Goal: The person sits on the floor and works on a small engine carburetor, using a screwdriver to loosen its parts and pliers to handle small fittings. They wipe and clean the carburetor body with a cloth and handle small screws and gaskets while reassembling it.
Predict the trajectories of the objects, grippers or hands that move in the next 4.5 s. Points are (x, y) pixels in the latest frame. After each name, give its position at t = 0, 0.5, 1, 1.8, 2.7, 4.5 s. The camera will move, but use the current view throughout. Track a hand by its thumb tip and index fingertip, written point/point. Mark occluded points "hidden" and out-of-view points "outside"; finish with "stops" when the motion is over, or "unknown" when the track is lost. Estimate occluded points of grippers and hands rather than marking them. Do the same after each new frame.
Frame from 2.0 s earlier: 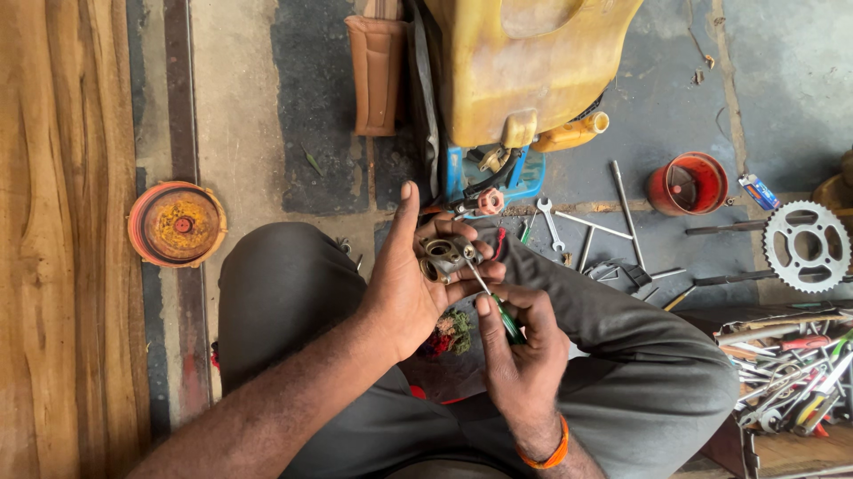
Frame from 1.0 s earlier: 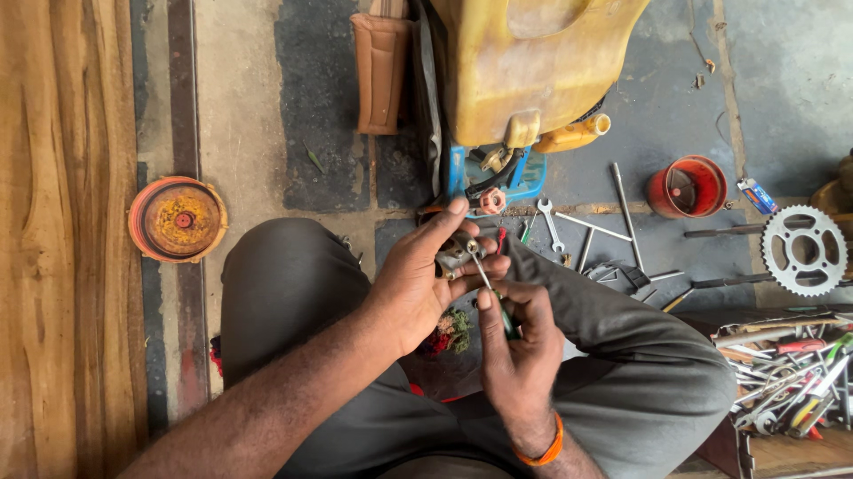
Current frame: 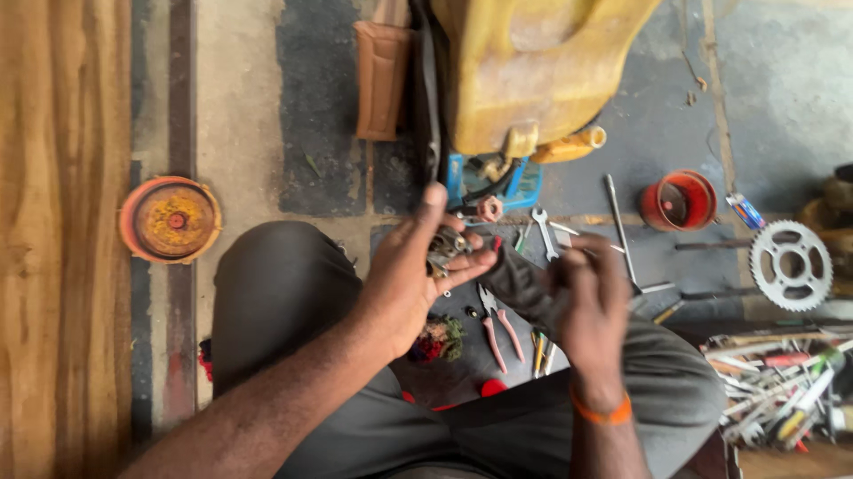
small metal carburetor body: (445, 250) (424, 245) (430, 245) (428, 250) (443, 257) (498, 269)
multicoloured cotton waste rag: (437, 339) (422, 342) (450, 310) (440, 280) (472, 306) (549, 316)
left hand: (430, 195)/(454, 231) (394, 183)/(435, 223) (405, 190)/(438, 225) (408, 207)/(444, 232) (418, 206)/(452, 235) (501, 216)/(516, 247)
right hand: (572, 256)/(563, 247) (418, 337)/(431, 329) (456, 307)/(456, 285) (442, 311)/(449, 271) (486, 285)/(493, 272) (547, 285)/(558, 273)

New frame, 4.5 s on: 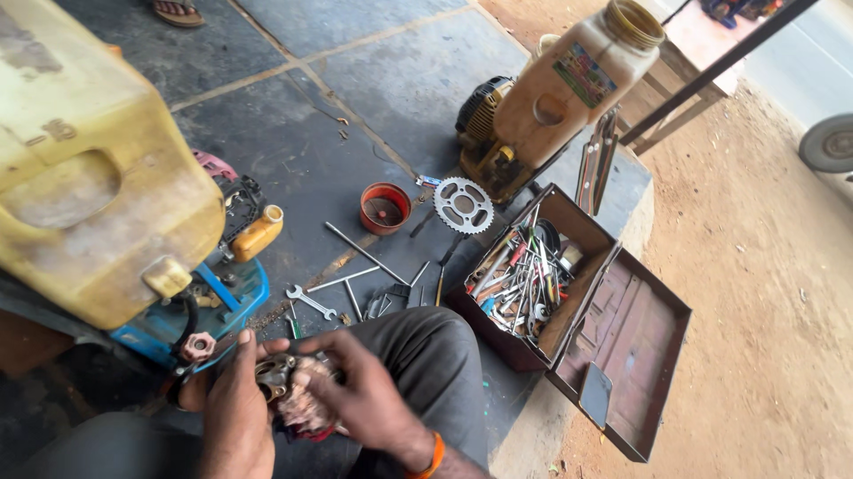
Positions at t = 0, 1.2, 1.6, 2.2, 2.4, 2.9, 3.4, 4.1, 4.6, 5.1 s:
small metal carburetor body: (276, 378) hidden hidden (267, 391) (270, 400) (260, 400) (256, 398) (240, 392) (245, 377) (247, 377)
multicoloured cotton waste rag: (309, 399) hidden hidden (331, 401) (303, 402) (276, 396) (282, 377) (265, 397) (260, 352) (266, 356)

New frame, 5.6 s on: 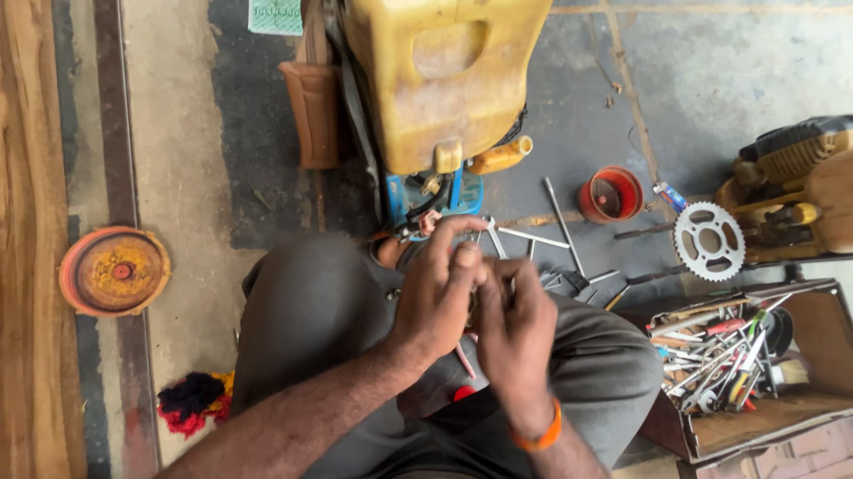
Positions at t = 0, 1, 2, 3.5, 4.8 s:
small metal carburetor body: (473, 290) (447, 277) (450, 301) (425, 284) (456, 334)
multicoloured cotton waste rag: (489, 297) (508, 374) (551, 338) hidden (494, 303)
left hand: (470, 243)/(481, 228) (395, 201)/(480, 208) (427, 206)/(494, 241) (421, 227)/(439, 253) (472, 316)/(487, 320)
right hand: (480, 272)/(486, 281) (540, 331)/(526, 333) (598, 313)/(575, 309) (409, 257)/(391, 259) (491, 301)/(499, 276)

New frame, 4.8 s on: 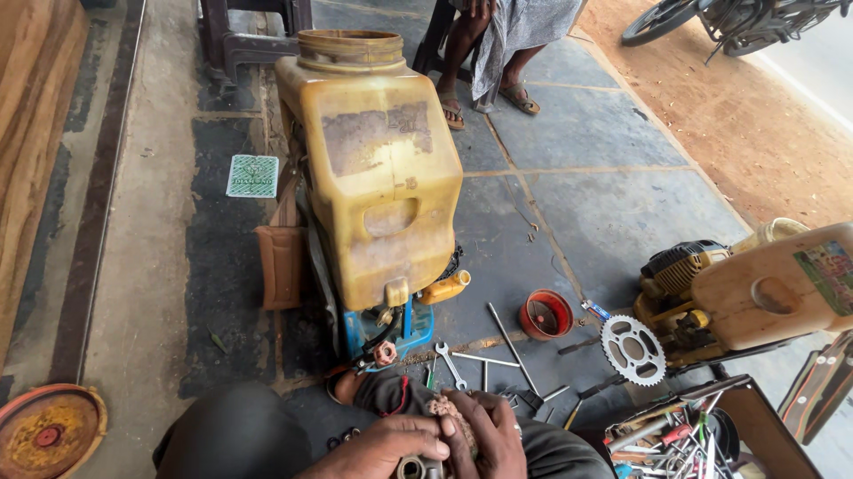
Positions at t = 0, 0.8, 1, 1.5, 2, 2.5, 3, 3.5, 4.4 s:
small metal carburetor body: (418, 468) (428, 429) (426, 430) (364, 405) (357, 418) (335, 380) (326, 343) (312, 350) (314, 354)
multicoloured cotton waste rag: (453, 428) (458, 448) (442, 473) outside outside outside stops
left hand: (433, 445)/(449, 448) (456, 435)/(450, 418) (462, 457)/(449, 402) (346, 330)/(389, 370) (320, 322)/(366, 387) (317, 333)/(335, 352) (307, 291)/(341, 313) (293, 302)/(326, 321) (299, 302)/(329, 319)
right hand: (450, 426)/(455, 399) (500, 432)/(474, 420) (478, 454)/(455, 440) outside outside (427, 409)/(429, 404) outside/(349, 466) (336, 473)/(345, 463) (336, 473)/(347, 461)

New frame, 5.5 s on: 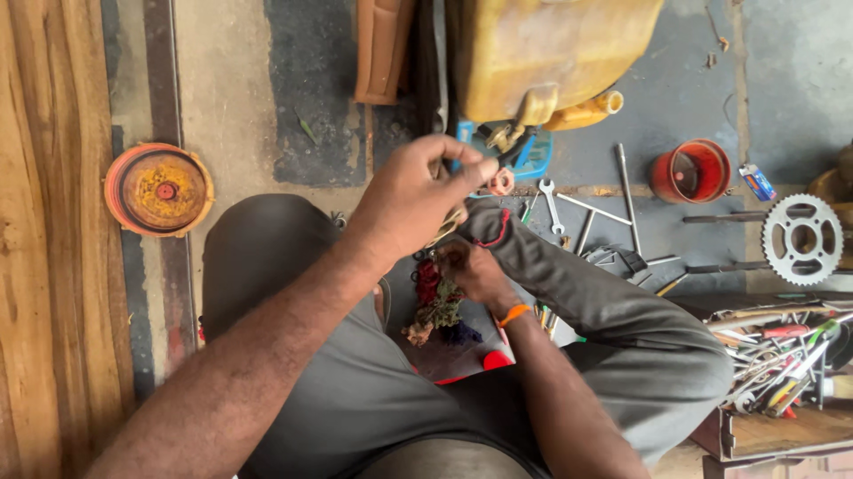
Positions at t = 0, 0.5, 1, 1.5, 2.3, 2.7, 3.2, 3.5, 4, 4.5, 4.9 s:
small metal carburetor body: (449, 206) (468, 237) (456, 236) (452, 216) (457, 227) (468, 225) (457, 217) (459, 204) (456, 211) (453, 217) (460, 216)
multicoloured cotton waste rag: (436, 309) (436, 309) (436, 309) (430, 310) (457, 332) (473, 310) (453, 258) (444, 300) (460, 274) (456, 256) (478, 265)
small pale ring gasket: hidden (501, 240) (492, 213) (488, 184) (516, 171) (513, 172) (485, 184) (501, 185) (501, 183) (472, 178) (480, 173)
left hand: (490, 167)/(475, 170) (501, 253)/(478, 235) (488, 216)/(483, 214) (487, 184)/(483, 180) (498, 172)/(519, 173) (497, 173)/(512, 174) (482, 184)/(475, 183) (493, 192)/(486, 181) (497, 191)/(494, 179) (467, 177)/(468, 180) (476, 176)/(476, 177)
right hand: (435, 259)/(432, 241) (491, 259)/(509, 227) (470, 251)/(501, 219) (423, 287)/(422, 270) (474, 316)/(447, 280) (498, 311)/(493, 279) (464, 281)/(459, 238) (450, 278)/(446, 239) (463, 274)/(458, 242) (463, 277)/(473, 246) (500, 255)/(519, 246)

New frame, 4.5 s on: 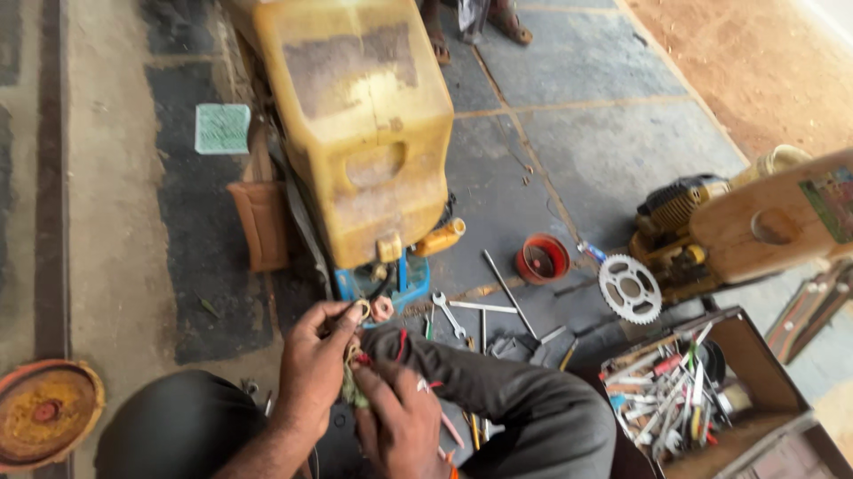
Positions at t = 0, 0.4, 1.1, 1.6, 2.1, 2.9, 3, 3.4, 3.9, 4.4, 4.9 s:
multicoloured cotton waste rag: (356, 383) (384, 386) (381, 380) (370, 386) (390, 444) (358, 435) (363, 444) (430, 404) (367, 376) (372, 447) (427, 433)
small pale ring gasket: (361, 310) (368, 304) (369, 304) (364, 305) (370, 306) (380, 309) (378, 310) (359, 290) (364, 304) (383, 309) hidden
left hand: (355, 311)/(359, 313) (364, 308)/(366, 308) (369, 305)/(371, 309) (362, 308)/(358, 309) (395, 321)/(386, 315) (377, 318)/(369, 318) (378, 314)/(370, 310) (355, 290)/(358, 296) (366, 302)/(361, 306) (389, 319)/(378, 314) (414, 326)/(405, 313)
right hand: (371, 401)/(370, 369) (404, 370)/(419, 357) (393, 379)/(403, 361) (373, 392)/(369, 361) (408, 412)/(388, 370) (367, 394)/(363, 371) (388, 383)/(367, 375) (456, 366)/(419, 364) (385, 397)/(375, 362) (386, 385)/(367, 368) (417, 409)/(394, 382)

